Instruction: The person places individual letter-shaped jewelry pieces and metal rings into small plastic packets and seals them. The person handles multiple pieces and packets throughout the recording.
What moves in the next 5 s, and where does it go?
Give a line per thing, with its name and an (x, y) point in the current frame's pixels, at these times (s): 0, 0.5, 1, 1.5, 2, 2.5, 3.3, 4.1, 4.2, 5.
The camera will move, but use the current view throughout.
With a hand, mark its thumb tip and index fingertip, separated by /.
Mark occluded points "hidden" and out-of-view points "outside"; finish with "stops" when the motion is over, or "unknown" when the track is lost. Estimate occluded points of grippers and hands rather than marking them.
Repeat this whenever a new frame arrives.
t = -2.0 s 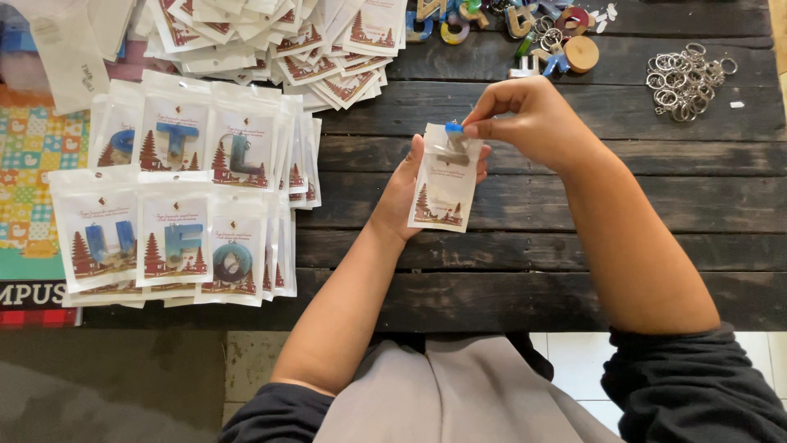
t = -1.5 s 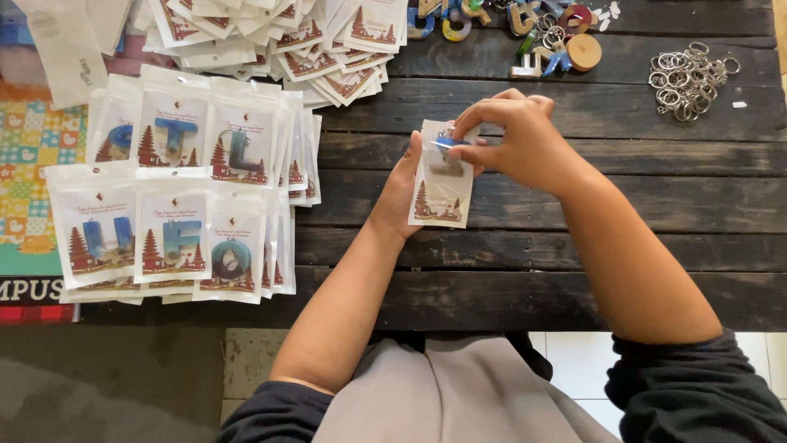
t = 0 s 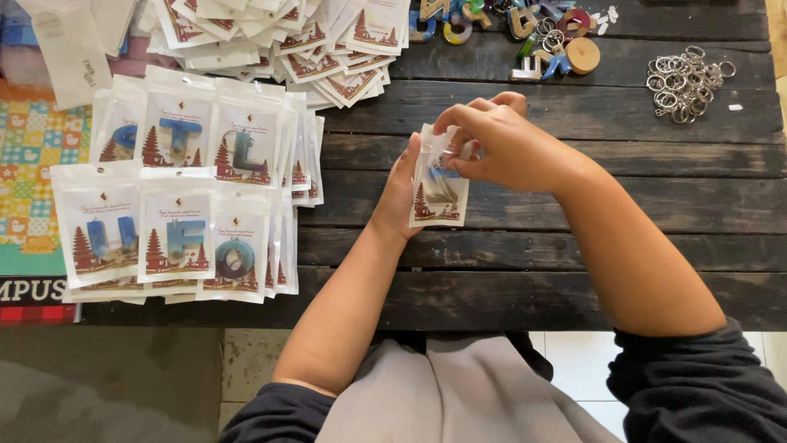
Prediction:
small white printed plastic packet: (441, 180) (450, 173) (452, 175) (452, 170) (454, 168) (458, 168) (465, 170) (454, 176) (451, 177) (465, 172)
blue and grey letter Z keychain: (443, 183) (453, 181) (450, 185) (450, 186) (451, 189) (455, 187) (464, 186) (456, 193) (452, 195) (466, 189)
left hand: (421, 128)/(458, 127) (426, 136)/(485, 151) (418, 132)/(484, 152) (417, 130)/(484, 145) (423, 140)/(482, 138) (433, 139)/(478, 143) (454, 150)/(456, 158) (461, 149)/(450, 142) (451, 146)/(445, 145) (447, 136)/(460, 138)
right hand: (454, 170)/(441, 138) (468, 165)/(461, 132) (465, 164)/(463, 146) (463, 159)/(452, 128) (471, 128)/(469, 123) (483, 137)/(487, 136) (461, 135)/(471, 136) (460, 143)/(462, 153) (453, 144)/(460, 155) (484, 128)/(478, 140)

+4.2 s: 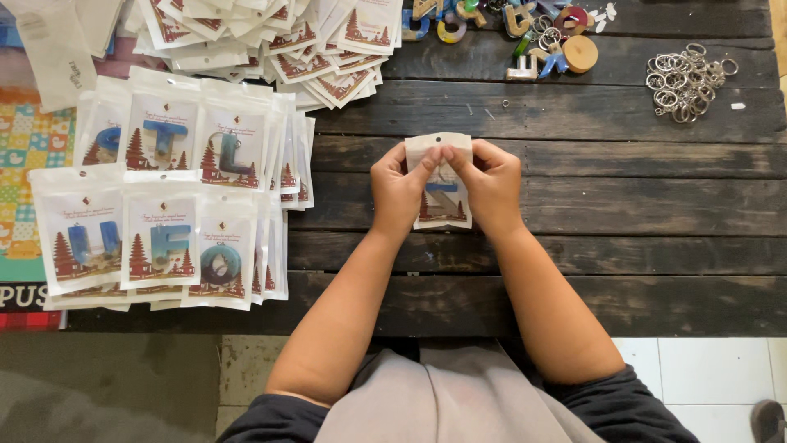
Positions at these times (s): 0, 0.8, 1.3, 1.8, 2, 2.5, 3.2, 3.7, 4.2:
small white printed plastic packet: (440, 181) (454, 177) (441, 170) (449, 165) (450, 170) (449, 172) (422, 185) (126, 192) (11, 201)
blue and grey letter Z keychain: (441, 199) (455, 194) (439, 187) (448, 181) (449, 188) (448, 190) (423, 204) (151, 214) (48, 214)
left hand: (440, 150)/(434, 149) (435, 139)/(448, 142) (421, 135)/(428, 138) (419, 138)/(430, 138) (417, 140)/(428, 140) (418, 139)/(427, 140) (402, 158)/(396, 148) (135, 151)/(130, 136) (36, 165)/(27, 142)
right hand: (442, 148)/(449, 158) (474, 132)/(468, 144) (474, 136)/(468, 138) (483, 132)/(479, 133) (484, 134)/(480, 136) (488, 138)/(484, 141) (460, 151)/(462, 144) (218, 136)/(222, 74) (103, 169)/(93, 130)

